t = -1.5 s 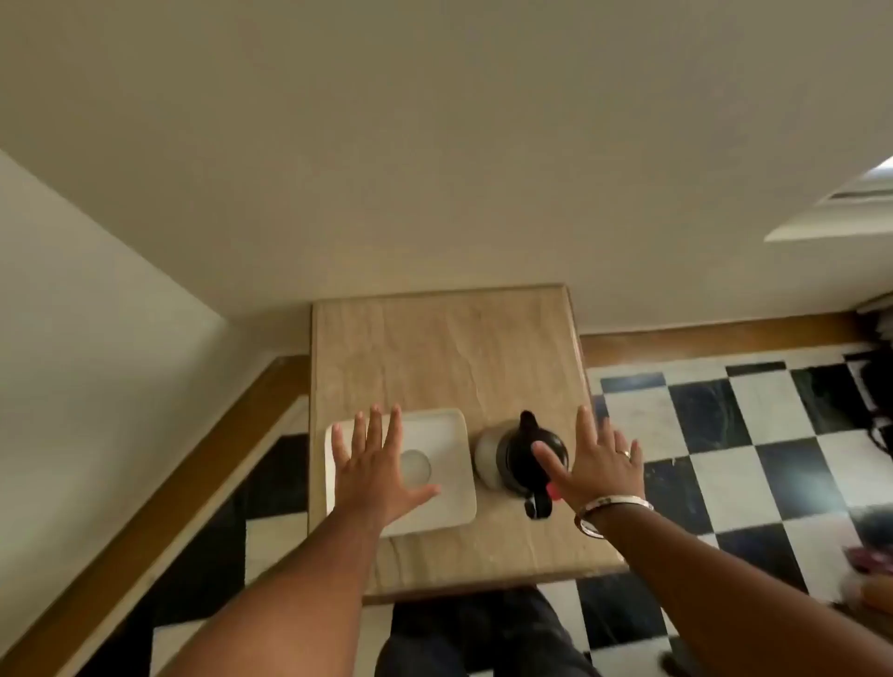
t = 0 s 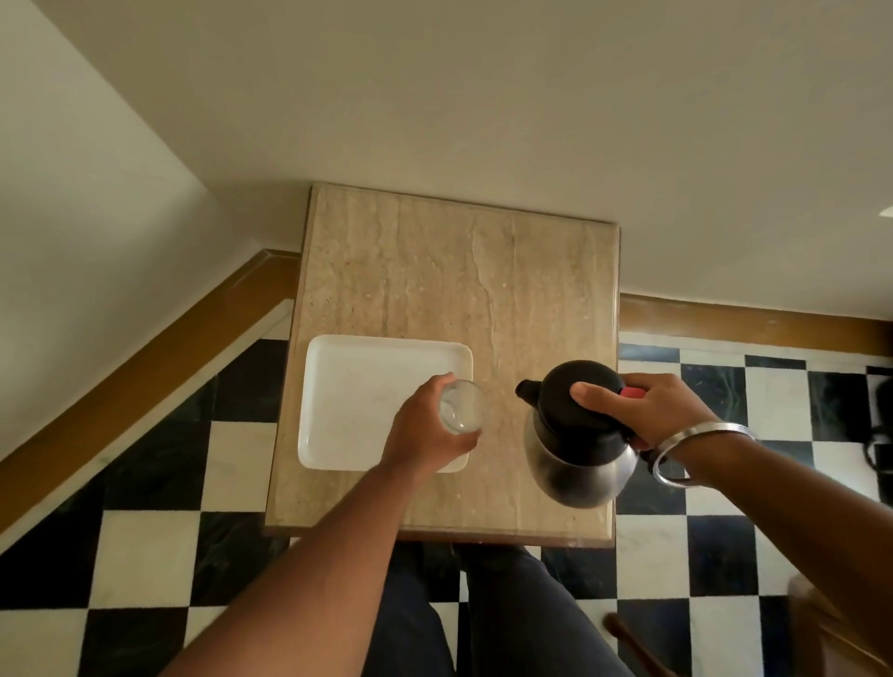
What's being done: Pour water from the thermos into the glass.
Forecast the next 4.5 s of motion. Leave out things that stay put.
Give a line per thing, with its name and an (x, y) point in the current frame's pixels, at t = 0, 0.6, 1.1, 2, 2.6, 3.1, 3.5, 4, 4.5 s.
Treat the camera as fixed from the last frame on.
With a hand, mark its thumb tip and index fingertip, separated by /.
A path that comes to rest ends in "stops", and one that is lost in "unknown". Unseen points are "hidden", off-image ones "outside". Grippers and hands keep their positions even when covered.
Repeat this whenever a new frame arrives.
small clear drinking glass: (462, 408) (505, 395) (678, 284) hidden hidden hidden hidden hidden hidden
steel thermos jug with black lid: (580, 434) (808, 488) hidden hidden hidden hidden hidden hidden hidden
left hand: (483, 433)/(456, 377) (546, 438)/(510, 344) (794, 372)/(655, 131) unknown
right hand: (582, 390)/(595, 404) (688, 410)/(680, 342) unknown

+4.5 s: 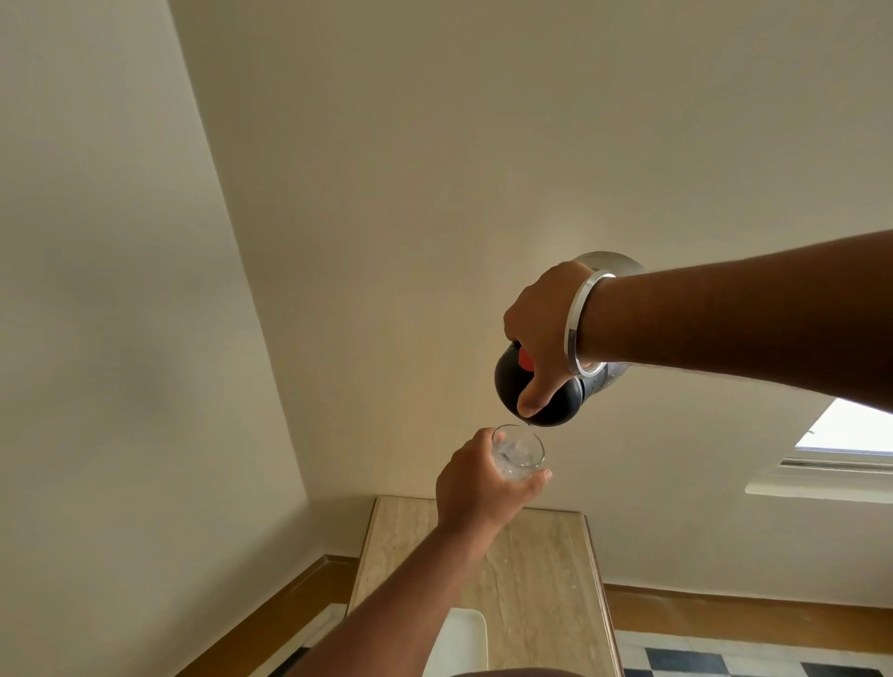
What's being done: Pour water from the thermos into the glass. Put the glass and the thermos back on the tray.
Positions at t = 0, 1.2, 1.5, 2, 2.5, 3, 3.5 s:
small clear drinking glass: (516, 454) (455, 503) (431, 518) (435, 579) (421, 646) (428, 647) (429, 643)
steel thermos jug with black lid: (569, 349) (551, 530) (540, 538) (565, 588) (556, 639) (546, 648) (546, 653)
left hand: (553, 467)/(503, 427) (490, 518)/(448, 477) (461, 533)/(429, 495) (461, 599)/(433, 558) (441, 667)/(421, 623) (444, 669)/(426, 625) (450, 674)/(420, 609)
right hand: (518, 406)/(548, 351) (544, 449)/(568, 491) (568, 477)/(580, 519) (594, 553)/(594, 597) (586, 623)/(590, 642) (595, 656)/(573, 673) outside/(588, 676)

